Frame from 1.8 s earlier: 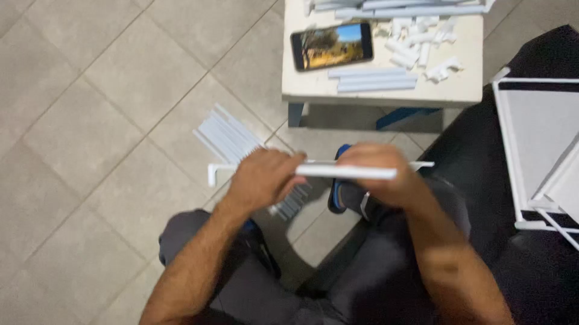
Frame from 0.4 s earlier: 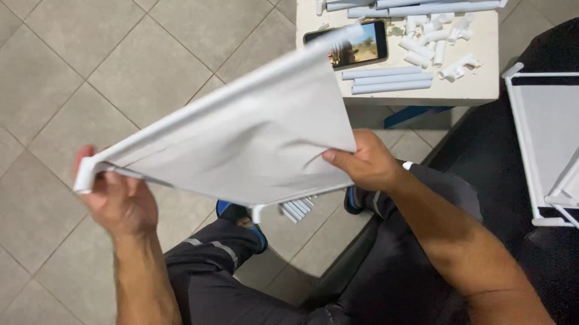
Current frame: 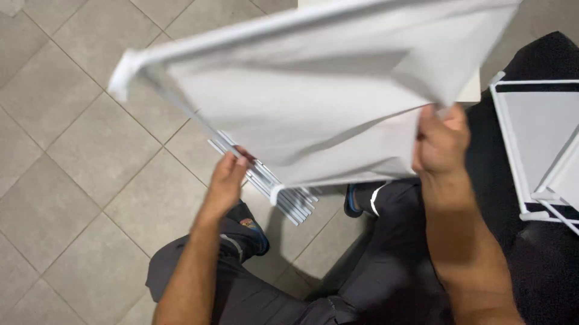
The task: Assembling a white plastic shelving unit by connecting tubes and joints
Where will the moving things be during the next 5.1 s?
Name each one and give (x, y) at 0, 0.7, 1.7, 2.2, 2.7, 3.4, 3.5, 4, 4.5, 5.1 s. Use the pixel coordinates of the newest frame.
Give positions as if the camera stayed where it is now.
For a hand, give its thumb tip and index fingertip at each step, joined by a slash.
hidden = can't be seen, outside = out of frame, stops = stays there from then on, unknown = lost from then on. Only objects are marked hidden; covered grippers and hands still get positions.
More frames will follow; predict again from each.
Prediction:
white fabric shelf panel: (330, 99) (455, 240) (432, 248) stops
long white tube: (348, 181) (220, 159) (436, 168) (393, 153) (375, 122) (364, 121) (361, 130) (387, 57) (253, 139) (263, 148)
long white tube: (206, 126) (61, 193) (296, 71) (255, 74) (222, 68) (219, 69) (218, 66) (88, 89) (137, 122) (130, 116)
white plastic corner connector: (276, 193) (142, 234) (310, 168) (271, 152) (252, 133) (244, 128) (241, 130) (164, 127) (164, 122) (172, 134)
left hand: (241, 154)/(244, 158) (37, 192)/(60, 180) (321, 190)/(324, 134) (281, 152)/(278, 143) (258, 131)/(255, 130) (251, 130)/(246, 127) (247, 131)/(245, 129) (158, 126)/(152, 125) (159, 120)/(155, 123) (169, 134)/(167, 134)
right hand: (422, 108)/(429, 89) (513, 245)/(509, 239) (443, 176)/(480, 175) (402, 164)/(421, 161) (381, 132)/(408, 127) (383, 127)/(397, 126) (381, 133)/(402, 144) (407, 51)/(425, 52) (274, 160)/(277, 158) (264, 172)/(270, 167)

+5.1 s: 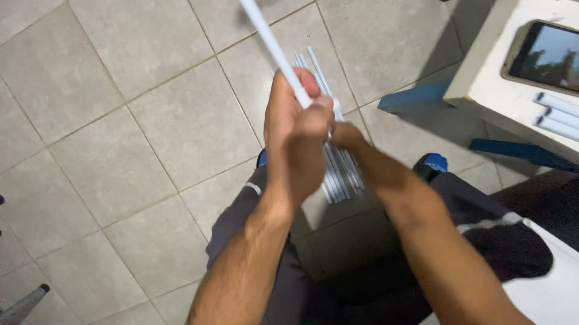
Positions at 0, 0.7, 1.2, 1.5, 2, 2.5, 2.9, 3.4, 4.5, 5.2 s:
long white tube: hidden hidden outside outside (508, 298) (537, 294) outside (483, 283) (459, 289) (470, 269)
long white tube: (271, 45) (453, 94) (386, 255) (367, 258) hidden hidden hidden hidden hidden hidden
white plastic corner connector: (326, 105) (455, 264) (402, 316) (371, 290) (370, 299) hidden hidden hidden hidden (275, 282)
white plastic corner connector: hidden hidden (363, 208) (331, 203) (356, 217) (369, 192) (333, 220) (334, 162) (333, 200) (349, 168)
left hand: (323, 105)/(314, 99) (453, 288)/(456, 202) (414, 242)/(417, 163) (373, 214)/(372, 184) (388, 245)/(386, 163) (410, 209)/(401, 153) (364, 246)/(366, 170) (374, 179)/(366, 121) (362, 224)/(362, 156) (390, 170)/(379, 137)
right hand: (323, 137)/(330, 132) (431, 197)/(439, 172) (400, 298)/(403, 273) outside outside outside outside outside outside (484, 304)/(512, 316)

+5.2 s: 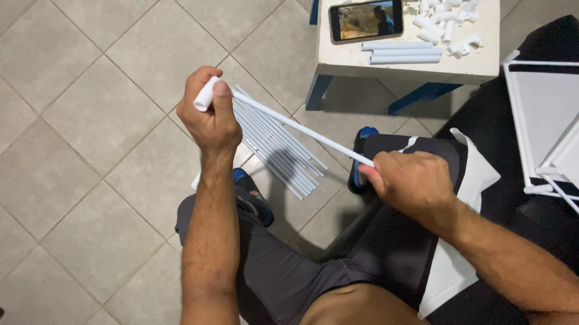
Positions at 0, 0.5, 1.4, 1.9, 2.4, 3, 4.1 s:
long white tube: (321, 138) (305, 149) (310, 135) (308, 143) (332, 126) (289, 136) hidden
white plastic corner connector: (196, 182) hidden hidden hidden (205, 172) (171, 131) (131, 133)
white plastic corner connector: (207, 93) (190, 97) (194, 89) (190, 91) (118, 89) (183, 86) (307, 106)
left hand: (221, 81)/(221, 75) (201, 85)/(203, 75) (207, 75)/(211, 73) (204, 77)/(207, 73) (119, 74)/(128, 74) (194, 71)/(191, 65) (297, 103)/(302, 88)
right hand: (361, 169)/(388, 174) (358, 182)/(375, 211) (356, 173)/(378, 173) (368, 174)/(384, 193) (362, 152)/(384, 161) (300, 152)/(302, 146) (312, 112)/(296, 91)

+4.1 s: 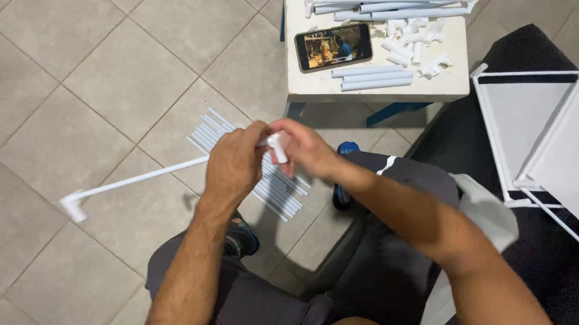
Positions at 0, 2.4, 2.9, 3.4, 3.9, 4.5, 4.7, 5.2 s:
long white tube: (167, 170) (241, 164) (226, 165) (210, 174) (271, 149) (272, 172) (229, 169) (183, 170)
white plastic corner connector: (72, 207) (173, 167) (165, 171) (138, 183) (209, 66) (231, 133) (223, 148) (301, 163)
white plastic corner connector: (277, 146) (315, 160) (308, 160) (304, 173) hidden hidden hidden (315, 180)
right hand: (283, 152)/(264, 129) (290, 158)/(310, 162) (288, 158)/(304, 164) (286, 182)/(311, 176) (286, 159)/(284, 169) (283, 195)/(298, 190) (294, 154)/(287, 153) (287, 166)/(292, 187)

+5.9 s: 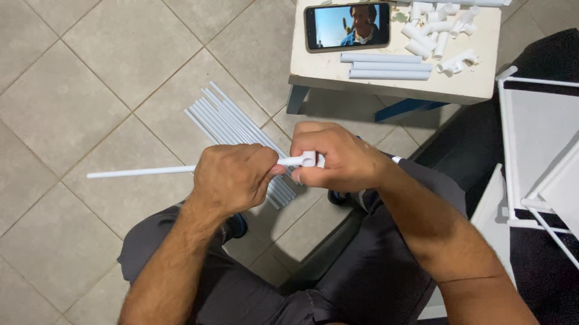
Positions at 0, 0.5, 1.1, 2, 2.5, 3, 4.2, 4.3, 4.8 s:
long white tube: (185, 169) (183, 165) (164, 162) (180, 167) (154, 168) (175, 179) (189, 179) stops
white plastic corner connector: (305, 160) (301, 165) (299, 152) (297, 158) (294, 151) (302, 173) (421, 15) hidden hidden
white plastic corner connector: (321, 162) (314, 148) (312, 154) hidden hidden hidden (443, 12) hidden hidden
left hand: (283, 167)/(265, 171) (280, 167)/(268, 166) (270, 154)/(264, 164) (282, 175)/(266, 175) (278, 164)/(264, 158) (282, 164)/(255, 177) (277, 167)/(248, 178) (278, 167)/(251, 174) (283, 173)/(258, 181)
right hand: (293, 173)/(300, 164) (289, 188)/(280, 122) (284, 178)/(286, 153) (290, 168)/(293, 170) (288, 170)/(278, 151) (286, 183)/(289, 166) (422, 18)/(441, 2) (450, 27)/outside (443, 34)/(457, 10)

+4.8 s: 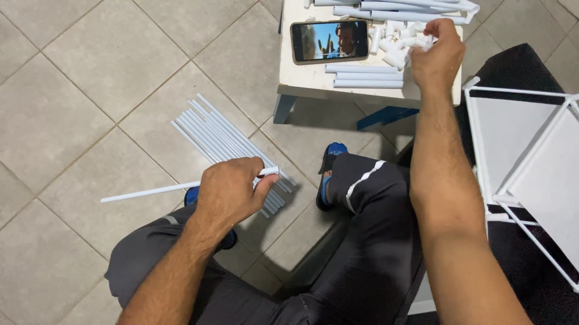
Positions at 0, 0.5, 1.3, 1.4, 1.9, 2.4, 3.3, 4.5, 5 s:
long white tube: (190, 185) (204, 175) (254, 172) (263, 175) hidden hidden hidden hidden hidden
white tube with end connectors: (398, 3) (398, 3) (398, 3) (398, 3) (398, 3) (398, 3) hidden (166, 65) (163, 82)
left hand: (277, 177)/(252, 185) (271, 173)/(270, 163) (305, 224)/(303, 229) (308, 233)/(307, 238) (286, 227)/(285, 233) (298, 230)/(290, 213) (300, 195)/(297, 182) (206, 89)/(207, 84) (190, 93)/(198, 90)
right hand: (415, 49)/(426, 29) (438, 45)/(441, 21) (259, 178)/(259, 178) (265, 183)/(268, 180) (250, 167)/(249, 162) (233, 73)/(227, 60) unknown

